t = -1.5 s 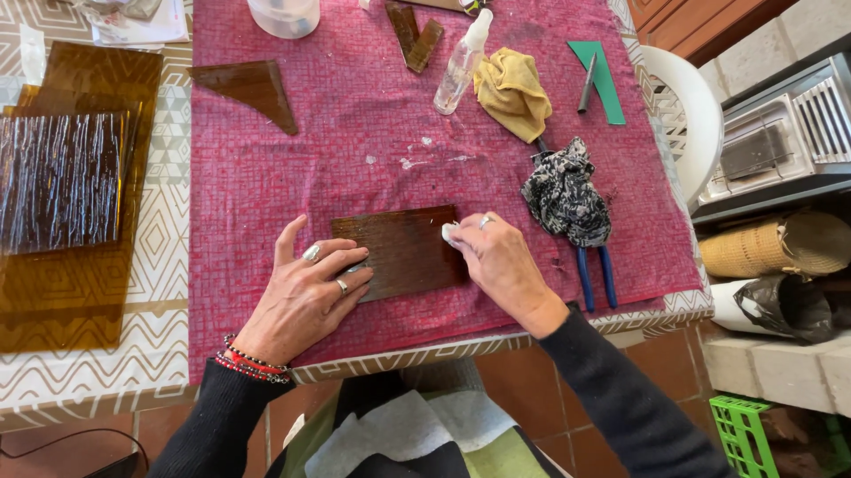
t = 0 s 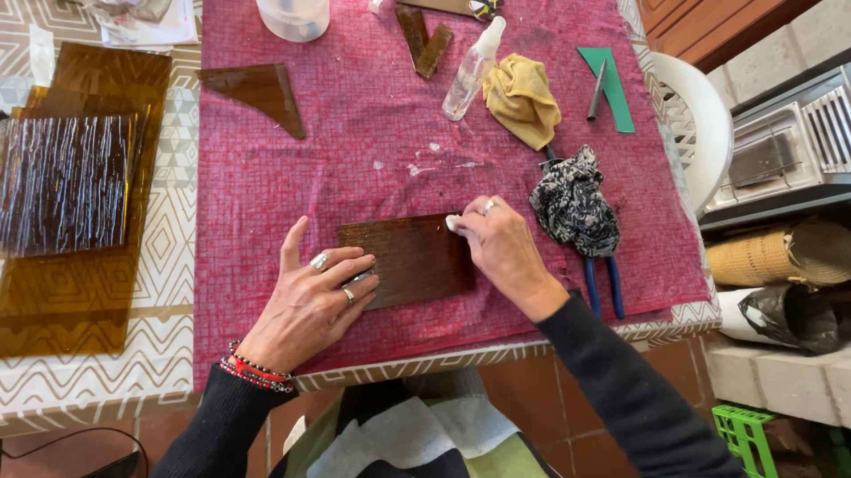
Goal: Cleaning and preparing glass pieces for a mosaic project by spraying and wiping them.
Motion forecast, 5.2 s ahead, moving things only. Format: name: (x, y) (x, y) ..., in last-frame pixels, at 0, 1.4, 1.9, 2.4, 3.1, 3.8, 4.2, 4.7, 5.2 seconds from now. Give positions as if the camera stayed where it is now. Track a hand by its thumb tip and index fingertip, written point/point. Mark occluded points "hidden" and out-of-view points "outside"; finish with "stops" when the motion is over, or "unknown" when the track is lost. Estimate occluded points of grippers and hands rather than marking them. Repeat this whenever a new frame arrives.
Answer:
rectangular amber glass piece: (407, 260) (405, 262) (407, 261) (406, 258) (402, 258) (409, 260) (407, 260) (404, 240) (401, 238)
small white tissue wad: (453, 223) (451, 226) (456, 234) (457, 250) (454, 238) (513, 250) (515, 252) (508, 248) (462, 211)
left hand: (369, 300)/(374, 286) (367, 301)/(372, 288) (370, 299)/(373, 287) (370, 300)/(374, 287) (368, 297)/(373, 283) (379, 323)/(365, 222) (382, 322)/(372, 223) (413, 296)/(356, 233) (411, 301)/(353, 231)
right hand: (457, 228)/(454, 223) (456, 229)/(452, 224) (458, 240)/(454, 232) (463, 261)/(457, 251) (463, 248)/(452, 238) (525, 254)/(520, 242) (520, 253)/(521, 246) (514, 249)/(515, 238) (465, 219)/(461, 209)

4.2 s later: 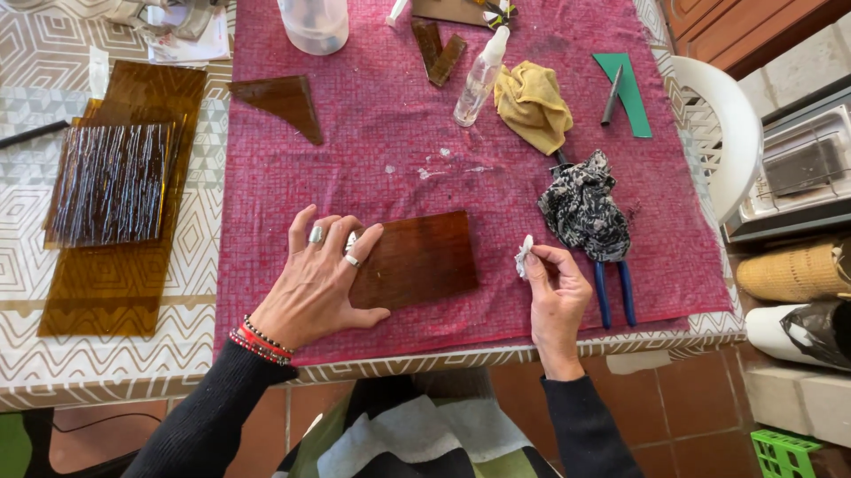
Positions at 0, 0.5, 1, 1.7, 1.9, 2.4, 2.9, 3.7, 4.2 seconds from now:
rectangular amber glass piece: (412, 260) (410, 241) (408, 240) (409, 240) (409, 242) (406, 243) (414, 241) (409, 241) (404, 244)
small white tissue wad: (524, 255) (515, 251) (470, 215) (472, 225) (447, 199) (481, 232) (472, 225) (392, 286) (434, 234)
left hand: (388, 320)/(379, 224) (419, 296)/(363, 233) (418, 301)/(363, 232) (418, 299)/(364, 237) (418, 300)/(363, 237) (415, 302)/(359, 238) (324, 267)/(333, 212) (327, 275)/(331, 218) (328, 280)/(334, 220)
right hand: (529, 256)/(531, 249) (522, 252)/(523, 241) (473, 222)/(469, 212) (480, 228)/(471, 222) (453, 202)/(447, 198) (492, 234)/(483, 228) (466, 231)/(468, 227) (400, 291)/(389, 278) (432, 240)/(427, 230)

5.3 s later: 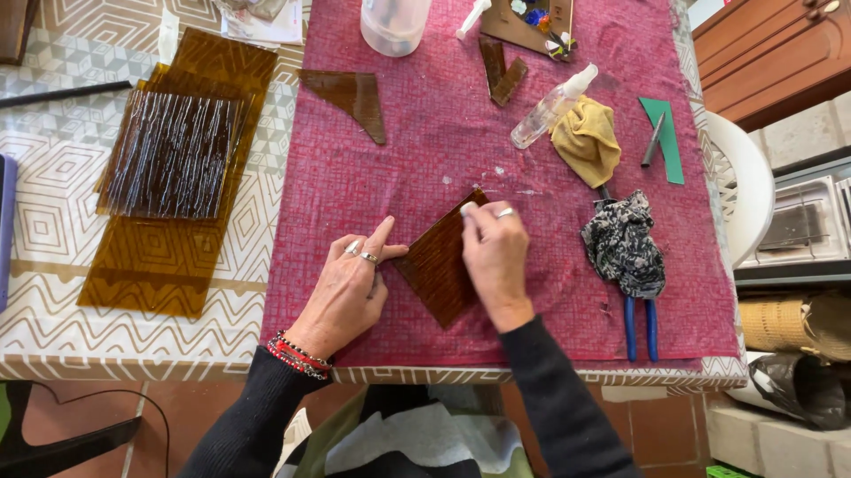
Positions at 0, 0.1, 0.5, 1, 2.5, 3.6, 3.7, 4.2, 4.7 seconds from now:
rectangular amber glass piece: (453, 258) (467, 246) (466, 258) stops
small white tissue wad: (468, 210) (416, 245) (419, 245) (414, 242) (540, 233) stops
thin wooden skewer: hidden hidden (578, 6) (578, 6) (578, 6) hidden hidden (614, 281) (541, 300)
left hand: (374, 278)/(389, 217) (376, 278)/(386, 215) (372, 282)/(373, 204) (364, 286)/(373, 207) (344, 276)/(363, 210) (367, 274)/(385, 209) (405, 267)/(423, 213) (494, 324)/(515, 305) (449, 340)/(457, 318)
right hand: (467, 218)/(465, 207) (415, 260)/(413, 246) (426, 264)/(415, 245) (420, 257)/(410, 241) (590, 138)/(597, 151) unknown

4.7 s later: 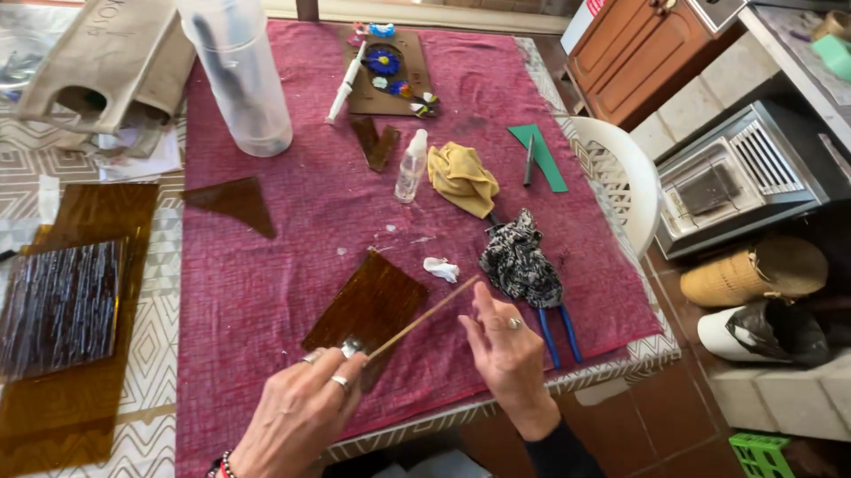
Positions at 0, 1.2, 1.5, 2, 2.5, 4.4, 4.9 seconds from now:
rectangular amber glass piece: (366, 316) (364, 301) (370, 303) (367, 302) (372, 300) stops
thin wooden skewer: (419, 320) (483, 277) (474, 254) (500, 277) (495, 318) (480, 321) (480, 323)
left hand: (357, 377)/(359, 355) (339, 316)/(351, 292) (339, 315)/(349, 293) (346, 304)/(337, 278) (365, 321)/(363, 302) stops
right hand: (465, 312)/(482, 279) (427, 259)/(437, 263) (415, 240)/(425, 241) (444, 248)/(451, 246) (441, 289)/(449, 292) (434, 290)/(437, 292) (434, 291)/(437, 293)

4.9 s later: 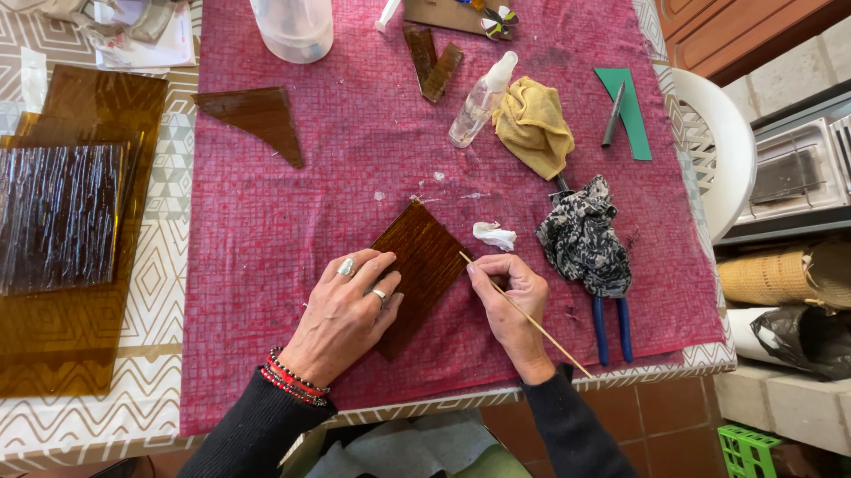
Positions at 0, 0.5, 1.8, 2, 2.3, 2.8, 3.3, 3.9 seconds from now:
rectangular amber glass piece: (410, 275) (410, 275) (409, 273) (410, 273) (410, 273) (406, 277) (390, 277) (388, 285)
small white tissue wad: (495, 235) (495, 235) (495, 235) (495, 235) (495, 235) (495, 235) (495, 235) (469, 243)
thin wooden skewer: (527, 315) (524, 310) (539, 319) (541, 317) (538, 318) (544, 324) (575, 170) (472, 177)
left hand: (396, 297)/(395, 275) (396, 297)/(395, 275) (397, 296)/(396, 274) (396, 295)/(395, 274) (397, 295)/(396, 274) (386, 287)/(388, 260) (302, 294)/(297, 271) (384, 362)/(317, 302)
right hand: (474, 266)/(478, 269) (474, 263)/(477, 267) (482, 269)/(492, 274) (484, 267)/(495, 274) (481, 268)/(493, 273) (491, 265)/(503, 273) (518, 232)/(535, 207) (485, 243)/(477, 219)

